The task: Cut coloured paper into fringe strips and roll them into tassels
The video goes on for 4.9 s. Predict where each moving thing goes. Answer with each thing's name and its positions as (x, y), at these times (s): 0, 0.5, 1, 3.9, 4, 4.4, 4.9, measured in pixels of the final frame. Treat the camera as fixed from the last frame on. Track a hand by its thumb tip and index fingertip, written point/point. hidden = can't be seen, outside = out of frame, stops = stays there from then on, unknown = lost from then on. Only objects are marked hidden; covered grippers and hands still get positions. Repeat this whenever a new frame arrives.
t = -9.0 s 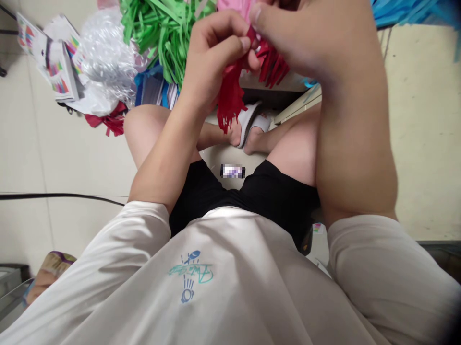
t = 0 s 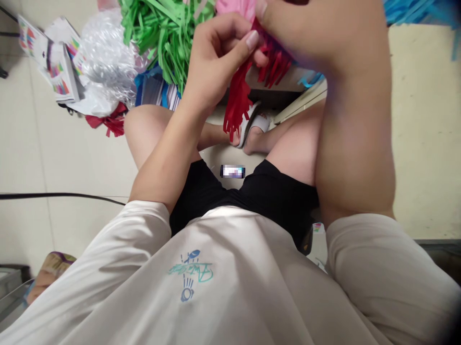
red fringed paper tassel: (241, 81) (239, 84) (237, 84) (254, 113) (254, 115) (248, 108) (236, 114)
left hand: (261, 36)/(256, 46) (258, 43)/(255, 52) (257, 46)/(251, 44) (284, 74)/(269, 79) (291, 70)/(273, 81) (293, 61)/(269, 83) (282, 83)/(266, 96)

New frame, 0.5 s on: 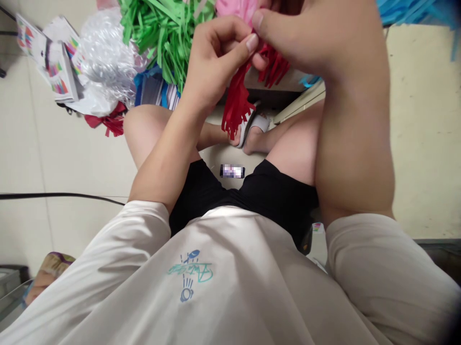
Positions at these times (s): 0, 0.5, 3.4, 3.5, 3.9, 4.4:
red fringed paper tassel: (238, 84) (237, 83) (254, 113) (254, 115) (248, 108) (236, 113)
left hand: (258, 43)/(255, 52) (257, 46)/(251, 44) (284, 74)/(269, 79) (291, 70)/(273, 81) (293, 61)/(268, 83) (282, 83)/(265, 96)

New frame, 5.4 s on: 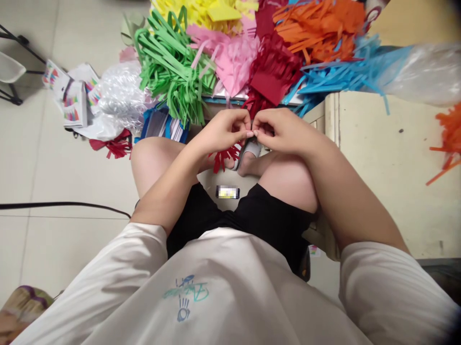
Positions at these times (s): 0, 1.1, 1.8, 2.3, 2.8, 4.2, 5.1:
red fringed paper tassel: (229, 149) (237, 142) (236, 124) (235, 123) (236, 121) stops
left hand: (263, 144)/(247, 132) (254, 131)/(245, 123) (254, 119)/(245, 123) (253, 117)/(245, 120) (252, 117)/(245, 117) (259, 113)/(252, 114) (257, 113)/(252, 114)
right hand: (252, 140)/(260, 135) (249, 131)/(257, 129) (252, 121)/(265, 120) (262, 120)/(269, 118) (260, 117)/(271, 116) (261, 112)/(276, 114) (257, 112)/(271, 117)

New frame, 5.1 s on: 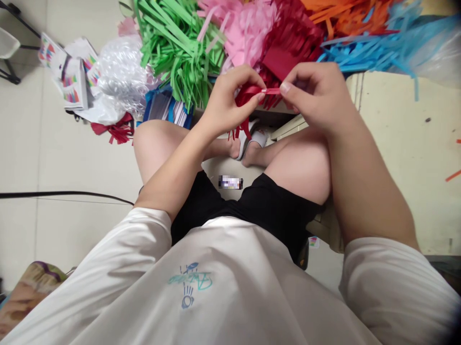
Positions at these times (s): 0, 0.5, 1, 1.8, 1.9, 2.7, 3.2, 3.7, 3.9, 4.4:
red fringed paper tassel: (248, 99) (250, 102) (251, 103) (255, 114) (255, 114) (254, 114) (256, 115) (257, 116) (257, 115) (256, 108)
left hand: (271, 93)/(264, 96) (276, 95)/(268, 100) (275, 95)/(271, 101) (274, 110)/(265, 116) (274, 109)/(265, 116) (270, 110)/(264, 114) (269, 112)/(262, 115) (269, 110)/(262, 113) (268, 110)/(262, 113) (271, 108)/(269, 107)
right hand: (271, 91)/(285, 99) (266, 101)/(282, 108) (266, 99)/(278, 109) (270, 114)/(277, 116) (269, 112)/(277, 115) (271, 111)/(278, 114) (271, 113)/(278, 114) (272, 111)/(279, 114) (271, 110)/(276, 114) (265, 107)/(278, 111)

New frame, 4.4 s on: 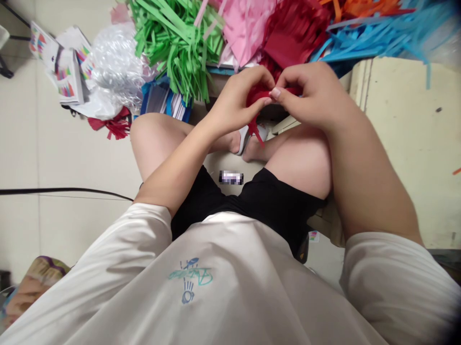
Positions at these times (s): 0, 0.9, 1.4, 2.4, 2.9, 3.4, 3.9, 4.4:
left hand: (273, 98)/(271, 98) (273, 91)/(267, 94) (278, 88)/(269, 92) (279, 85)/(272, 90) (277, 88)/(269, 95) (277, 89)/(271, 91) (285, 85)/(268, 92) (271, 95)/(269, 93)

